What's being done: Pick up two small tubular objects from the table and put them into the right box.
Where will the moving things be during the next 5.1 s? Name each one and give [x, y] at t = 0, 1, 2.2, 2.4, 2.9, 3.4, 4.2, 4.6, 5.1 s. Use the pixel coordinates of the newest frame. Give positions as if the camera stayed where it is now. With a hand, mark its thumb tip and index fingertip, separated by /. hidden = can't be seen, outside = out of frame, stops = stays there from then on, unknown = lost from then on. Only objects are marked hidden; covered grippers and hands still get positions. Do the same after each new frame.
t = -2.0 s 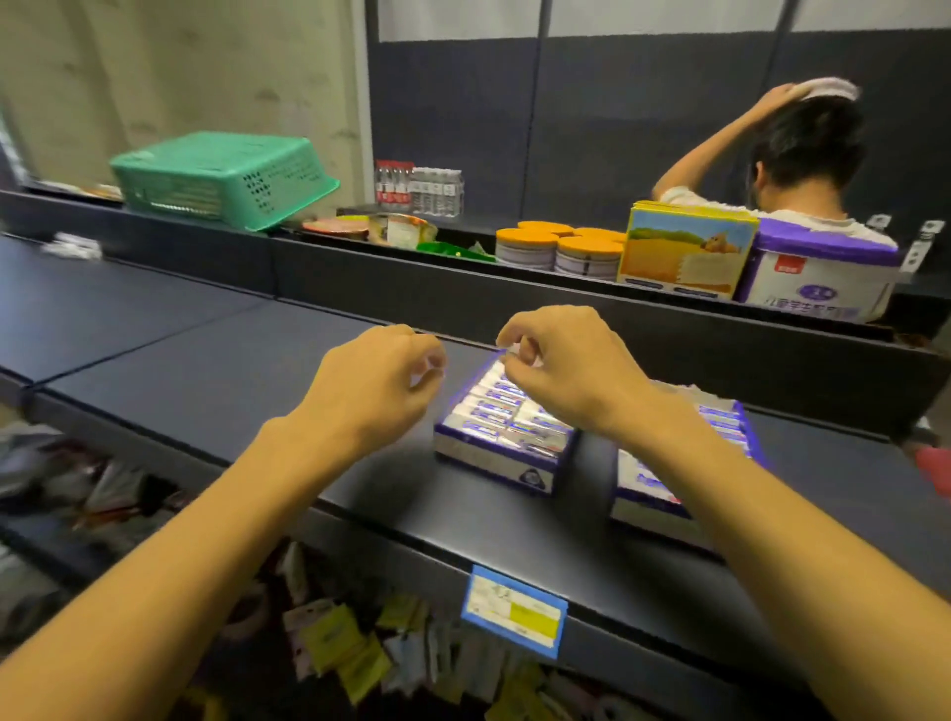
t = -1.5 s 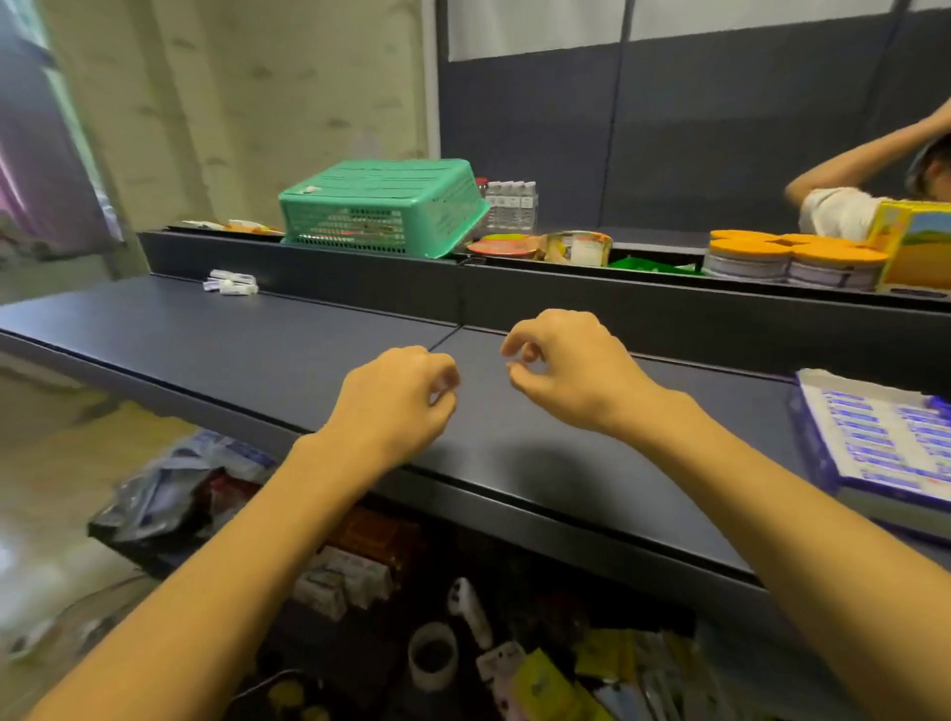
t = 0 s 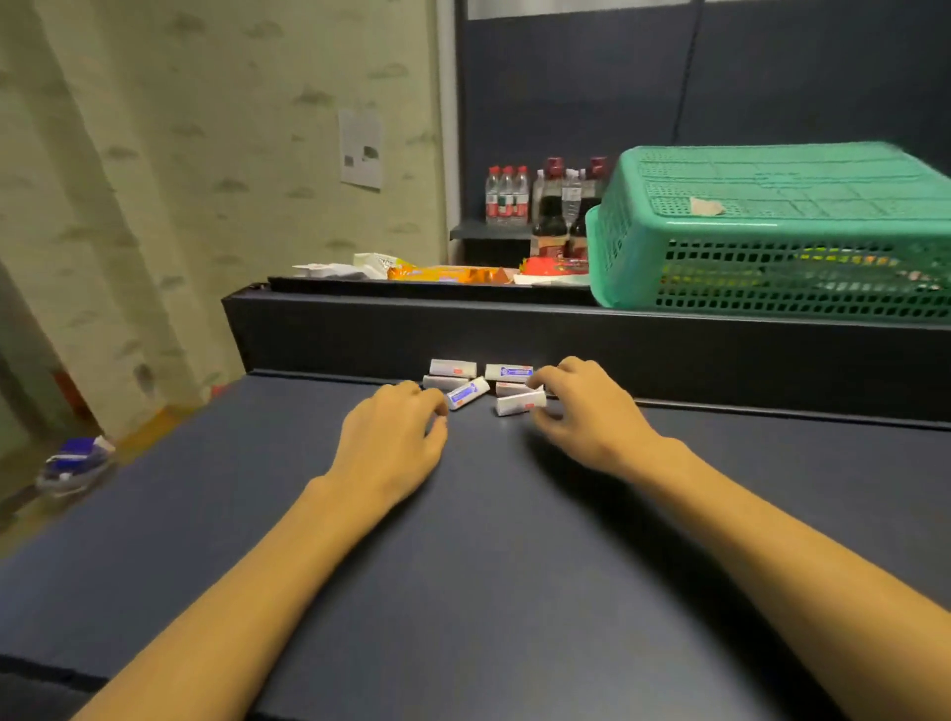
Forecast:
small white and blue tube: [467, 392] [464, 392] [724, 476] outside outside outside hidden outside outside
small white and blue tube: [522, 401] [510, 402] [863, 518] outside hidden outside hidden outside outside
left hand: [443, 408]/[447, 402] [466, 386]/[466, 367] [724, 502]/[745, 448] outside outside outside unknown
right hand: [531, 405]/[525, 378] [516, 402]/[521, 395] [856, 502]/[843, 489] outside outside outside unknown

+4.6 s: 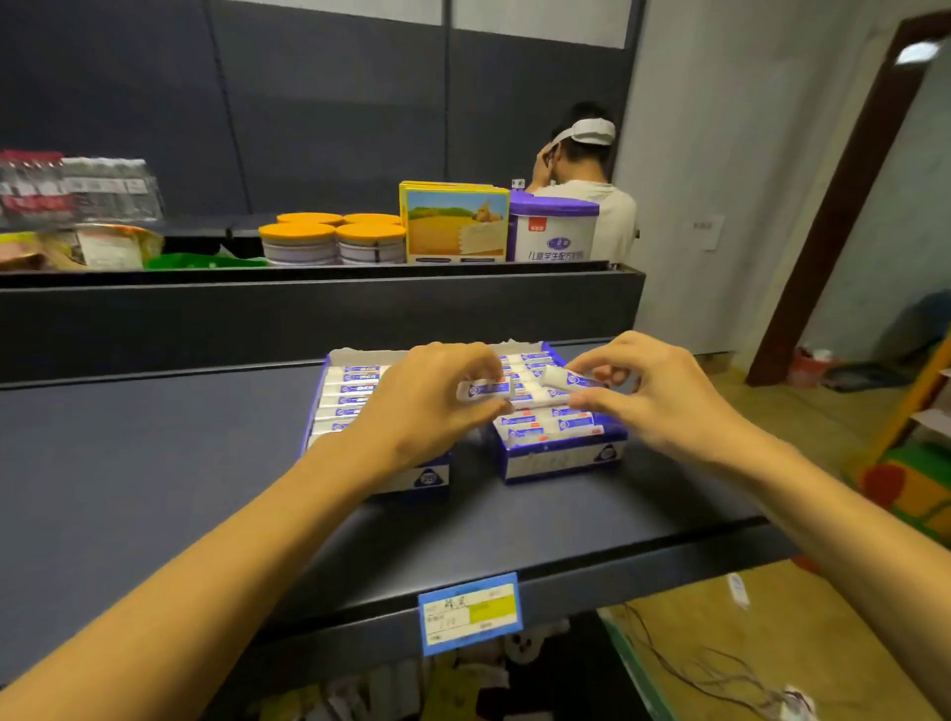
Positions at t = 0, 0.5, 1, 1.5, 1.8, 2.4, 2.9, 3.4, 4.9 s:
small white and blue tube: [486, 389] [532, 376] [523, 387] [528, 409] [532, 412] [528, 413] hidden hidden hidden
small white and blue tube: [574, 381] [572, 376] [573, 402] [572, 404] [571, 406] [576, 405] hidden hidden hidden
left hand: [515, 405]/[503, 381] [548, 393]/[532, 370] [545, 399]/[525, 378] [547, 414]/[532, 387] [545, 413]/[534, 401] [525, 386]/[515, 374] [234, 452]/[230, 447] outside outside
right hand: [563, 399]/[562, 365] [569, 388]/[558, 370] [558, 407]/[547, 388] [557, 409]/[545, 389] [559, 411]/[546, 388] [547, 379]/[527, 361] [287, 431]/[271, 403] outside outside

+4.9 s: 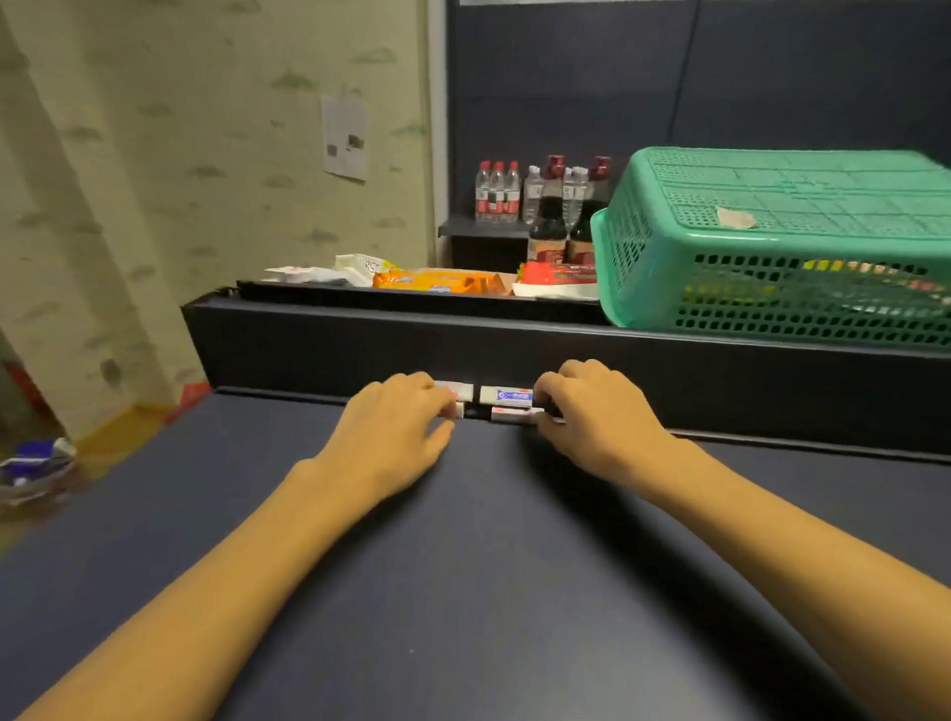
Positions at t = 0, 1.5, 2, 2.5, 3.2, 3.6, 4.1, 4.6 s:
small white and blue tube: [452, 391] [425, 421] [533, 516] outside outside outside outside outside
small white and blue tube: [508, 397] [491, 420] [660, 541] outside hidden hidden hidden outside
left hand: [455, 415]/[459, 407] [430, 428]/[440, 397] [563, 551]/[575, 521] outside outside outside outside outside
right hand: [531, 411]/[535, 394] [476, 426]/[490, 404] [643, 551]/[663, 536] outside unknown

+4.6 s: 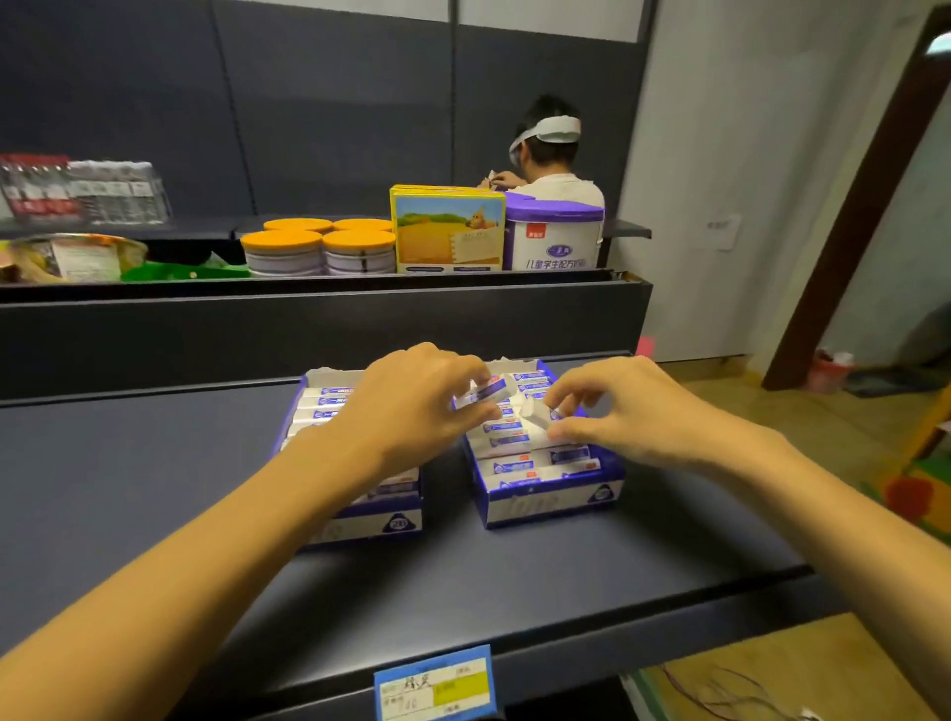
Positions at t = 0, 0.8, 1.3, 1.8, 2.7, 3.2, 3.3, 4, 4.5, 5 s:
small white and blue tube: [480, 394] [508, 411] [507, 443] [517, 453] [516, 466] hidden hidden hidden hidden hidden
small white and blue tube: [542, 415] [563, 449] [568, 454] [567, 454] [569, 458] hidden hidden hidden hidden hidden
left hand: [505, 400]/[496, 371] [529, 416]/[511, 395] [537, 441]/[525, 416] [531, 456]/[512, 435] [522, 438]/[509, 420] [328, 457]/[315, 450] [247, 483]/[233, 479] unknown
right hand: [539, 433]/[535, 408] [554, 457]/[543, 426] [561, 454]/[549, 429] [564, 452]/[547, 429] [549, 436]/[538, 411] [388, 416]/[369, 390] [304, 440]/[292, 407] unknown

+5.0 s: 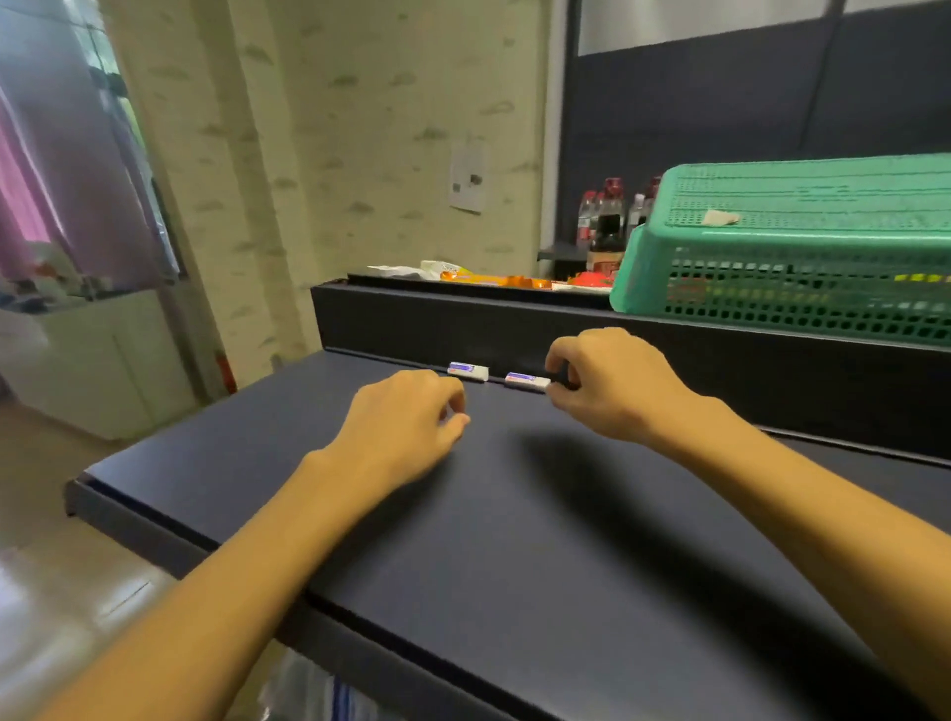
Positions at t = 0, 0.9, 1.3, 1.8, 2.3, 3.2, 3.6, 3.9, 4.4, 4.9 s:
small white and blue tube: [468, 370] [468, 370] [471, 379] [485, 380] [671, 442] outside hidden hidden hidden hidden
small white and blue tube: [528, 382] [528, 382] [526, 387] [537, 383] [831, 486] hidden hidden hidden hidden hidden
left hand: [470, 408]/[463, 403] [464, 370]/[465, 342] [463, 366]/[468, 359] [482, 384]/[493, 352] [689, 467]/[709, 437] unknown
right hand: [551, 380]/[552, 370] [518, 384]/[535, 366] [527, 385]/[536, 380] [539, 384]/[533, 371] [849, 468]/[811, 432] unknown

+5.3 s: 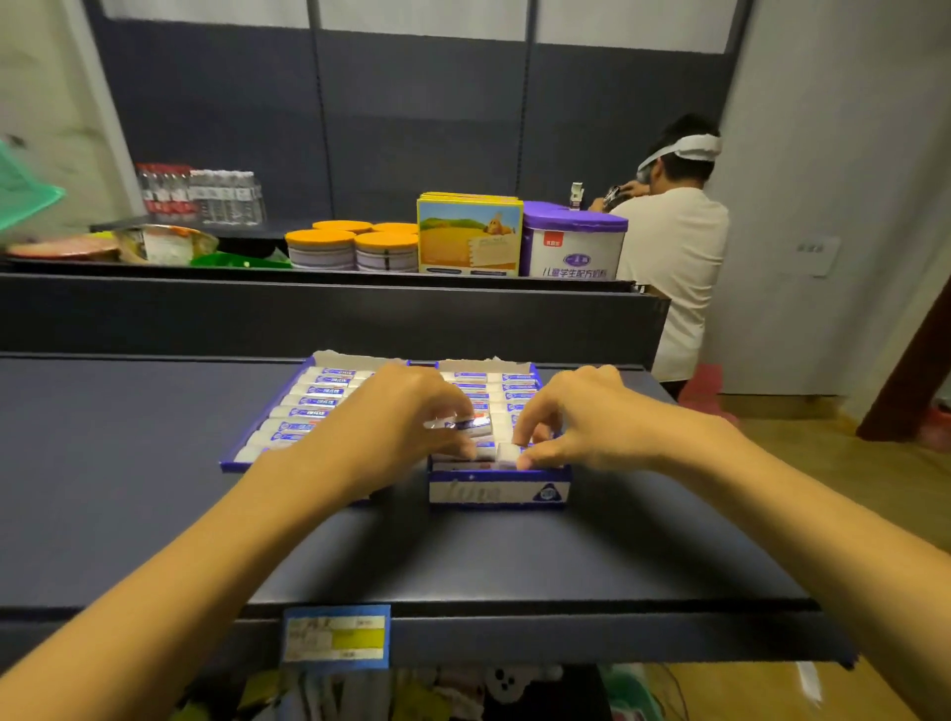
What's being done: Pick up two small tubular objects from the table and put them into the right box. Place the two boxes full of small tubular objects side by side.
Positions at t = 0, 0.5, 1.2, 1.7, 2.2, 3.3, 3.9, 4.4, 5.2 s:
small white and blue tube: [462, 427] [465, 432] [474, 455] [473, 457] [474, 460] [474, 461] [470, 462] hidden hidden
left hand: [482, 436]/[483, 404] [485, 440]/[485, 411] [492, 446]/[495, 424] [489, 451]/[488, 437] [483, 453]/[484, 440] [479, 448]/[490, 441] [443, 421]/[444, 414] [302, 436]/[290, 399] [203, 466]/[249, 440]
right hand: [506, 454]/[506, 435] [509, 452]/[507, 437] [529, 436]/[526, 419] [526, 443]/[523, 427] [527, 453]/[521, 440] [527, 453]/[518, 440] [507, 413]/[509, 398] [333, 443]/[378, 402] [275, 469]/[333, 430]

